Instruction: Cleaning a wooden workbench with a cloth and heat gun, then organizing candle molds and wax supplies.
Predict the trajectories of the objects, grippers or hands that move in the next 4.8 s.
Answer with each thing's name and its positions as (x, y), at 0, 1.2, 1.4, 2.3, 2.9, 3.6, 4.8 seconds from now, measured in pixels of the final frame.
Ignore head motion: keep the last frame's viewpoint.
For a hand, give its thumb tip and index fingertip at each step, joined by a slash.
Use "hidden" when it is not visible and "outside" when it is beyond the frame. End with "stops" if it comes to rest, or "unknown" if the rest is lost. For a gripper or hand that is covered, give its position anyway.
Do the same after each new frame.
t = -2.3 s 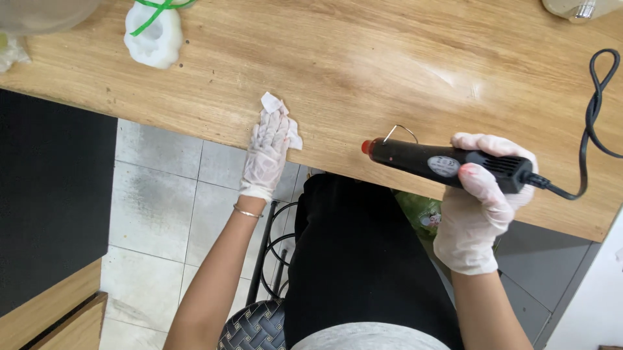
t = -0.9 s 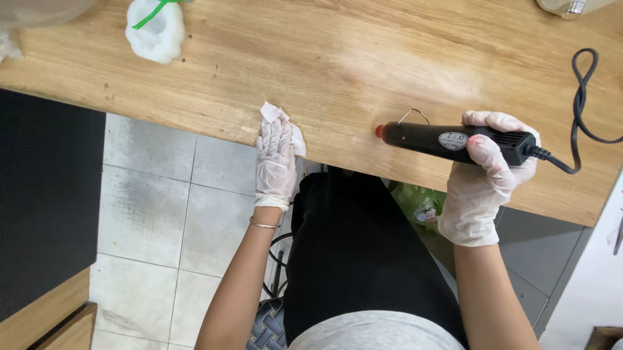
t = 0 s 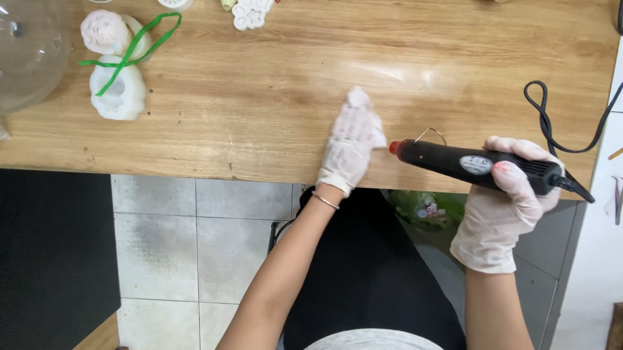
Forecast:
black heat gun with red nozzle: (474, 166) (562, 190) (545, 181) (450, 180) (368, 158) (331, 151) (364, 167)
small white wiping cloth: (364, 115) (364, 178) (355, 181) (280, 142) (266, 167) (207, 218) (251, 154)
left hand: (360, 140)/(362, 111) (356, 191)/(373, 178) (348, 178)/(356, 172) (289, 153)/(283, 131) (271, 172)/(268, 166) (212, 218)/(209, 210) (259, 158)/(255, 149)
right hand: (502, 168)/(525, 159) (608, 208)/outside (594, 195)/(609, 180) (466, 180)/(499, 163) (373, 155)/(399, 135) (338, 147)/(361, 125) (373, 164)/(401, 142)

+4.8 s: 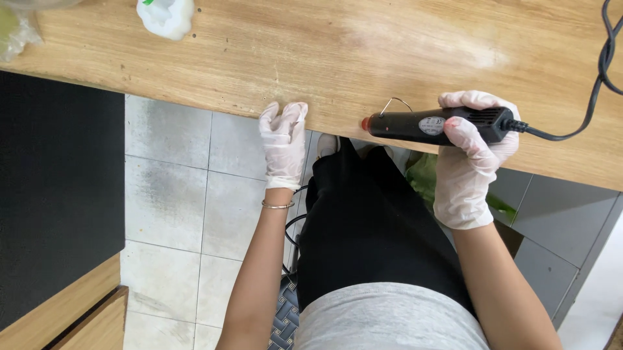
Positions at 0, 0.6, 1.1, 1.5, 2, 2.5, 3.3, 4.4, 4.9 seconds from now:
black heat gun with red nozzle: (436, 126) (526, 160) (578, 176) outside outside outside outside (405, 8) outside
small white wiping cloth: (294, 113) (402, 122) (302, 97) (449, 130) (417, 59) (521, 135) (475, 145) (261, 79) (259, 118)
left hand: (302, 118)/(298, 108) (402, 140)/(411, 115) (305, 120)/(313, 89) (448, 152)/(463, 128) (419, 84)/(441, 54) (511, 140)/(536, 123) (461, 159)/(483, 141) (257, 99)/(264, 73) (258, 137)/(266, 113)
right hand: (448, 124)/(484, 101) (561, 165)/(592, 156) (614, 190)/outside outside outside outside outside outside outside

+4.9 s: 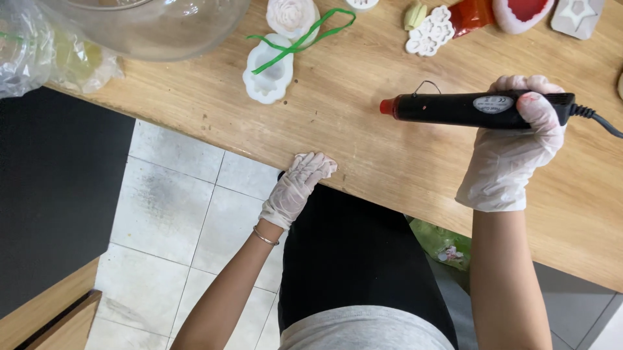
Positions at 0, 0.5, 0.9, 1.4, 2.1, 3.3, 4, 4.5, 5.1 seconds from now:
black heat gun with red nozzle: (479, 109) (469, 112) (466, 114) (465, 121) (462, 141) (489, 160) (488, 164) (493, 166) (518, 123)
small white wiping cloth: (317, 163) (317, 165) (316, 164) (319, 164) (321, 167) (342, 158) (338, 101) (315, 128) (367, 25)
left hand: (310, 180)/(327, 162) (310, 181)/(328, 164) (310, 180)/(328, 163) (312, 180)/(329, 163) (317, 182)/(332, 167) (335, 160)/(358, 146) (330, 127)/(354, 107) (311, 144)/(327, 123) (368, 36)/(367, 32)
right hand: (525, 99)/(543, 89) (517, 98)/(532, 93) (514, 100)/(528, 95) (511, 107)/(524, 105) (504, 133)/(521, 127) (535, 162)/(551, 157) (536, 167)/(547, 162) (543, 167)/(556, 157) (568, 122)/(585, 112)

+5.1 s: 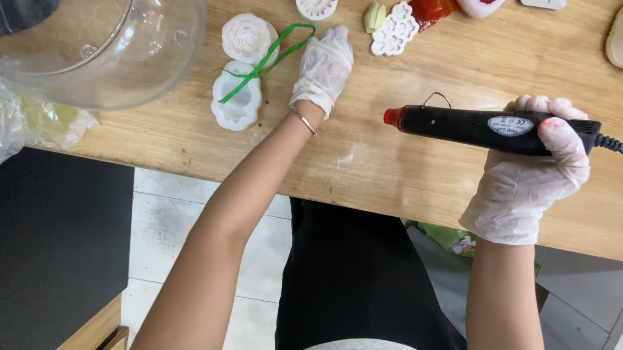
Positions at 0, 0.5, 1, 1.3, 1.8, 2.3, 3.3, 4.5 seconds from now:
black heat gun with red nozzle: (494, 129) (500, 106) (465, 85) (461, 84) (481, 114) (553, 156) (615, 204) outside
small white wiping cloth: (336, 37) (315, 76) (320, 167) (321, 167) (315, 92) (400, 146) (433, 39) (484, 49)
left hand: (338, 48)/(337, 44) (318, 81)/(319, 76) (319, 176)/(321, 169) (322, 177)/(324, 171) (318, 86)/(317, 100) (392, 146)/(400, 134) (436, 52)/(434, 45) (490, 55)/(480, 62)
right hand: (547, 125)/(566, 111) (552, 93)/(571, 86) (514, 67)/(532, 58) (510, 64)/(530, 57) (531, 101)/(550, 92) (618, 165)/(622, 169) outside outside

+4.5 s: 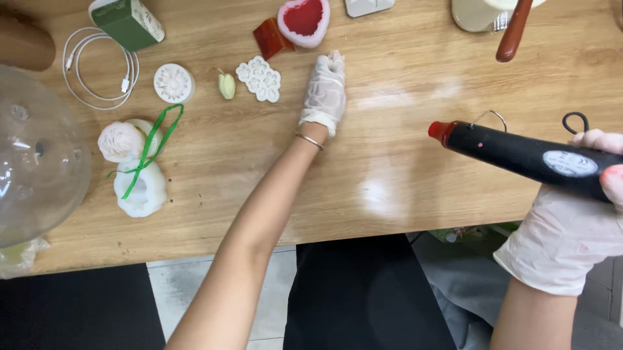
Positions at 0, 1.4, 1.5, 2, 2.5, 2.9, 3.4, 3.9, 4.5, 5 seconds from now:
black heat gun with red nozzle: (547, 161) outside outside (622, 124) outside outside (621, 201) (594, 186) (565, 130) (562, 129)
small white wiping cloth: (334, 60) (408, 75) (387, 14) (436, 189) (385, 51) (448, 189) (451, 183) (431, 148) (404, 105) (395, 138)
left hand: (340, 63)/(339, 70) (409, 74)/(400, 74) (398, 25)/(386, 43) (433, 191)/(441, 193) (391, 62)/(391, 69) (445, 184)/(451, 187) (447, 177)/(451, 176) (431, 154)/(439, 148) (399, 122)/(410, 110) (394, 149)/(403, 140)
right hand: (601, 173)/(605, 145) outside outside outside outside outside outside outside (584, 127)/outside (582, 126)/(616, 112)

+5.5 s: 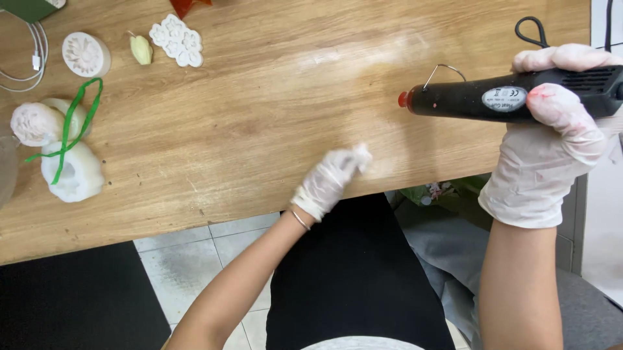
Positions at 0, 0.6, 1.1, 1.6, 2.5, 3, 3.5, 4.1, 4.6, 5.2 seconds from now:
black heat gun with red nozzle: (506, 98) (501, 101) (568, 140) (613, 167) outside outside outside outside outside outside
small white wiping cloth: (360, 157) (345, 112) (378, 118) (429, 154) (486, 93) (437, 10) (398, 44) (434, 118) (368, 75) outside
left hand: (357, 155)/(363, 150) (343, 123)/(351, 115) (374, 122)/(382, 122) (419, 150)/(426, 145) (475, 103)/(473, 106) (441, 17)/(435, 29) (403, 46)/(392, 60) (435, 122)/(424, 126) (376, 65)/(372, 82) outside

